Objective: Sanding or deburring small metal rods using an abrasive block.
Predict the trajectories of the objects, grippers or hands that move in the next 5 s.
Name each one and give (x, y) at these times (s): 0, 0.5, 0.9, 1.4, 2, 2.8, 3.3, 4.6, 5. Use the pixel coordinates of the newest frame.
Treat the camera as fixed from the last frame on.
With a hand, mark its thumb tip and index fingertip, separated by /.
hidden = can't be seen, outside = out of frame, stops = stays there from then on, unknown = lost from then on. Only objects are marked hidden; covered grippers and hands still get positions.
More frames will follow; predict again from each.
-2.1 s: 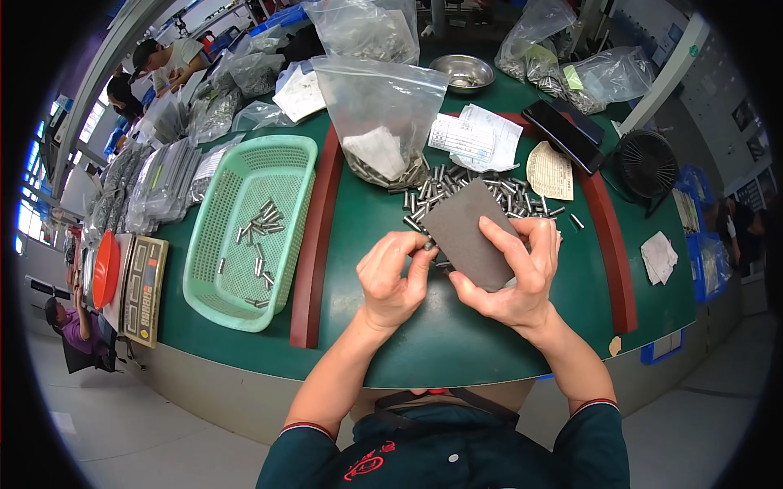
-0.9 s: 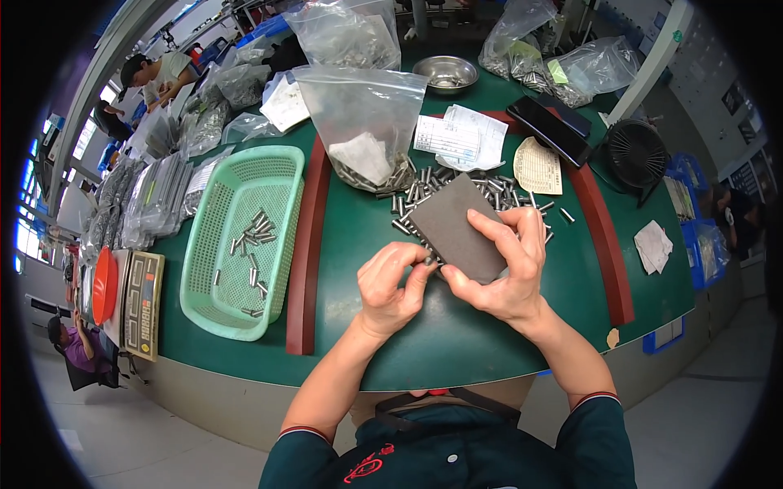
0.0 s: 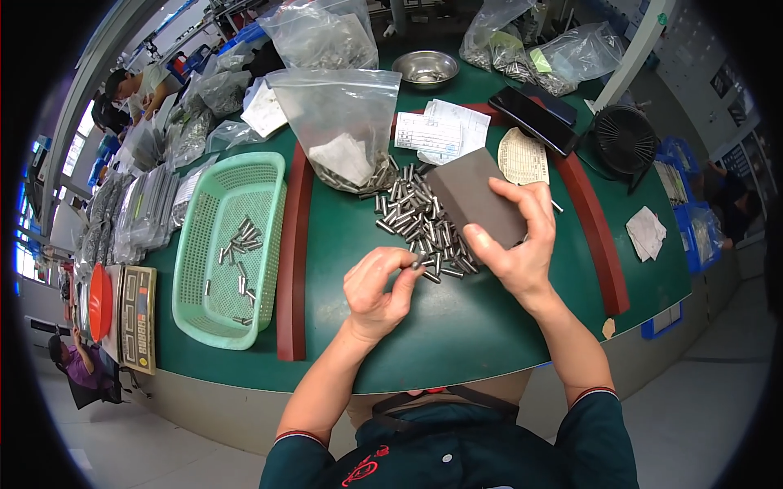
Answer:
gray abrasive block: (477, 200) (452, 227) (444, 227) (477, 200) (477, 201) (476, 203) (443, 222) (457, 203) (495, 192)
small metal rod: (417, 263) (405, 249) (420, 260) (416, 261) (417, 260) (413, 257) (419, 258) hidden hidden
left hand: (418, 266)/(412, 262) (401, 253)/(395, 251) (417, 264)/(414, 260) (416, 262)/(410, 260) (411, 262)/(409, 260) (410, 259)/(406, 256) (406, 256)/(403, 251) (413, 264)/(419, 257) (388, 255)/(396, 241)
right hand: (459, 234)/(485, 189) (438, 270)/(459, 217) (437, 266)/(458, 213) (456, 238)/(487, 188) unknown

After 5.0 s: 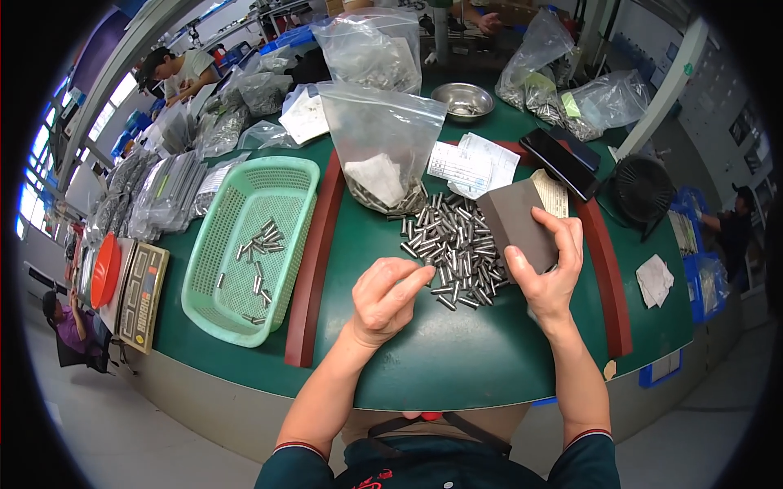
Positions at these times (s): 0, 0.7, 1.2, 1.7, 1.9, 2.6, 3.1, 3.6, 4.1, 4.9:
small metal rod: hidden (400, 240) (409, 243) (413, 255) (405, 251) (407, 248) (396, 246) (400, 253) (407, 242) (438, 266)
left hand: (411, 276)/(423, 264) (386, 240)/(395, 229) (399, 244)/(407, 234) (399, 252)/(404, 254) (392, 249)/(399, 247) (403, 258)/(399, 246) (397, 250)/(390, 239) (386, 246)/(390, 237) (389, 247)/(394, 245) (435, 275)/(429, 265)

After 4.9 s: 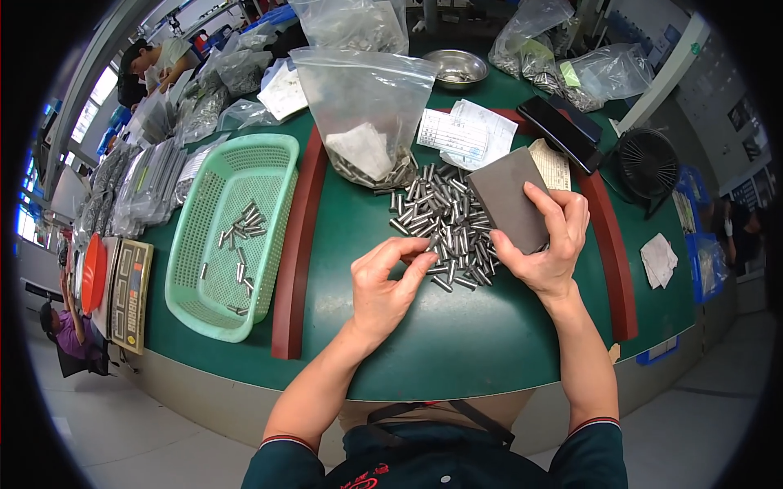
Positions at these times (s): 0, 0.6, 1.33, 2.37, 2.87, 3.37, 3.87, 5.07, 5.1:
gray abrasive block: (511, 202) (512, 200) (515, 198) (515, 197) (512, 198) (475, 227) (470, 238) (509, 200) (508, 199)
small metal rod: (432, 244) (435, 249) (393, 221) (427, 242) (426, 242) (412, 234) (397, 226) (251, 277) (251, 277)
left hand: (428, 254)/(422, 243) (433, 258)/(427, 249) (380, 226)/(383, 225) (417, 253)/(418, 244) (417, 253)/(418, 246) unknown
right hand: (496, 233)/(527, 188) (495, 232)/(527, 187) (498, 231)/(526, 188) (506, 227)/(534, 183) (496, 230)/(527, 186) (472, 266)/(485, 213) (472, 274)/(483, 223) (494, 229)/(521, 188) (495, 229)/(522, 188)

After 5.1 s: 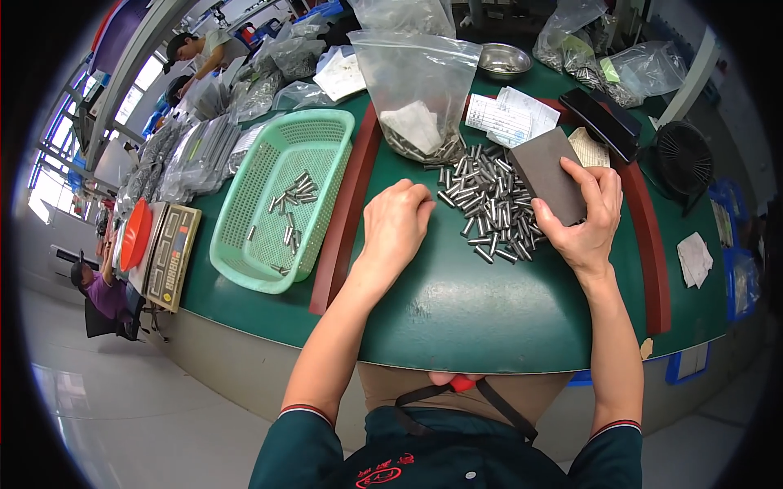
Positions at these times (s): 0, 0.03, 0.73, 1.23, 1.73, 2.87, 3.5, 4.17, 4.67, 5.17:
gray abrasive block: (549, 177) (549, 177) (571, 178) (572, 179) (573, 179) (553, 181) stops
small metal rod: hidden hidden hidden hidden hidden (444, 193) (449, 197) (454, 200) (457, 205) (460, 206)
left hand: (426, 207)/(421, 204) (428, 203)/(423, 200) (458, 216)/(439, 201) (467, 212)/(449, 201) (455, 220)/(450, 213) (437, 196)/(444, 189) (439, 198)/(452, 195) (446, 203)/(459, 200) (448, 207)/(464, 205) (451, 207)/(467, 205)
right hand: (536, 205)/(561, 165) (536, 205)/(561, 165) (567, 204)/(579, 162) (569, 204)/(577, 165) (569, 206)/(579, 166) (540, 210)/(562, 170) stops

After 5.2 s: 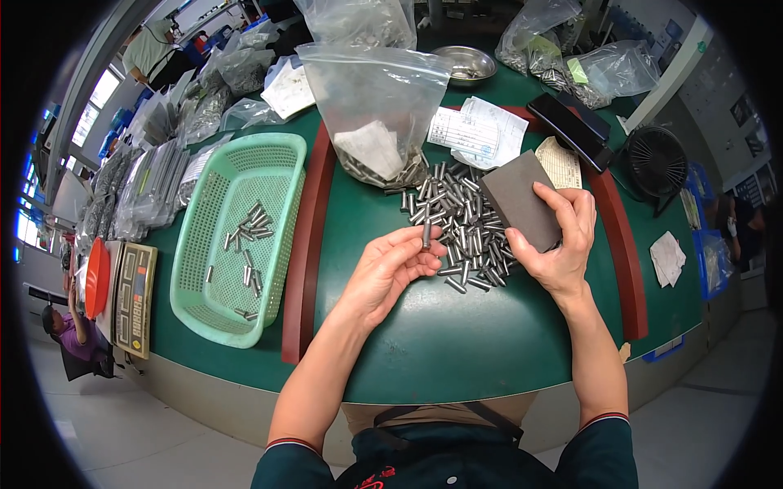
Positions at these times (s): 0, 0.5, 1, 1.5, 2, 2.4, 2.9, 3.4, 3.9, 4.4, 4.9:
gray abrasive block: (522, 202) (519, 203) (498, 222) (480, 233) (525, 195) (513, 203) (513, 204) (515, 203) (516, 203) (510, 204) (492, 215)
small metal rod: (427, 235) (431, 238) (430, 234) (444, 257) (432, 237) (431, 236) (433, 240) (424, 230) (424, 238) (420, 230) (439, 248)
left hand: (418, 237)/(434, 231) (425, 245)/(433, 234) (419, 243)/(426, 234) (441, 249)/(446, 245) (420, 241)/(426, 230) (416, 236)/(430, 232) (415, 238)/(430, 225) (413, 232)/(430, 225) (411, 237)/(419, 223) (401, 233)/(411, 225) (429, 248)/(439, 236)
right hand: (510, 233)/(535, 190) (507, 238)/(530, 193) (491, 266)/(508, 211) (469, 276)/(493, 217) (516, 221)/(541, 185) (505, 230)/(529, 191) (505, 230)/(530, 189) (506, 229)/(530, 190) (506, 230)/(530, 191) (504, 235)/(527, 195) (480, 253)/(511, 201)

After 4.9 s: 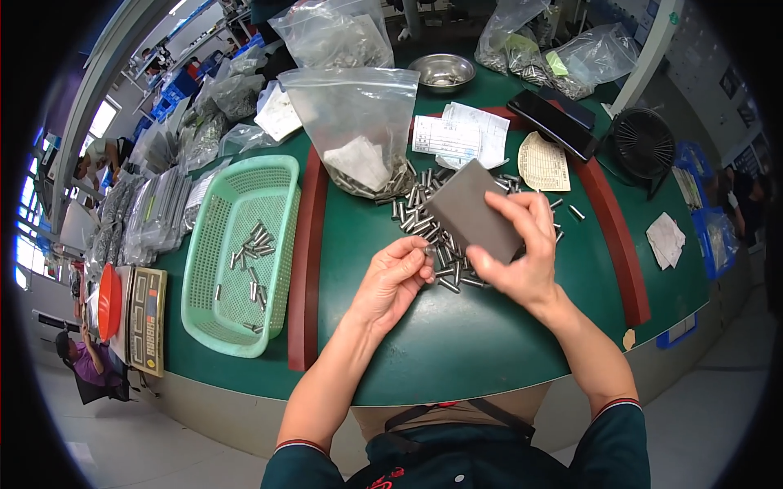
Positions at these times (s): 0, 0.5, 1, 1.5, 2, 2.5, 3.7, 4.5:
gray abrasive block: (475, 214) (444, 227) (426, 266) (483, 212) (461, 224) (437, 233) (442, 268) (428, 272)
small metal rod: (428, 251) (428, 252) (427, 254) (426, 255) (410, 245) hidden hidden hidden
left hand: (418, 252)/(427, 240) (425, 258)/(429, 245) (416, 258)/(417, 242) (423, 265)/(421, 247) (398, 253)/(403, 234) (421, 256)/(425, 241) (399, 240)/(419, 240) (417, 253)/(430, 263)
right hand: (467, 252)/(492, 199) (446, 271)/(459, 213) (447, 291)/(452, 230) (472, 247)/(495, 199) (456, 276)/(475, 220) (444, 279)/(453, 220) (447, 308)/(452, 249) (438, 312)/(434, 261)

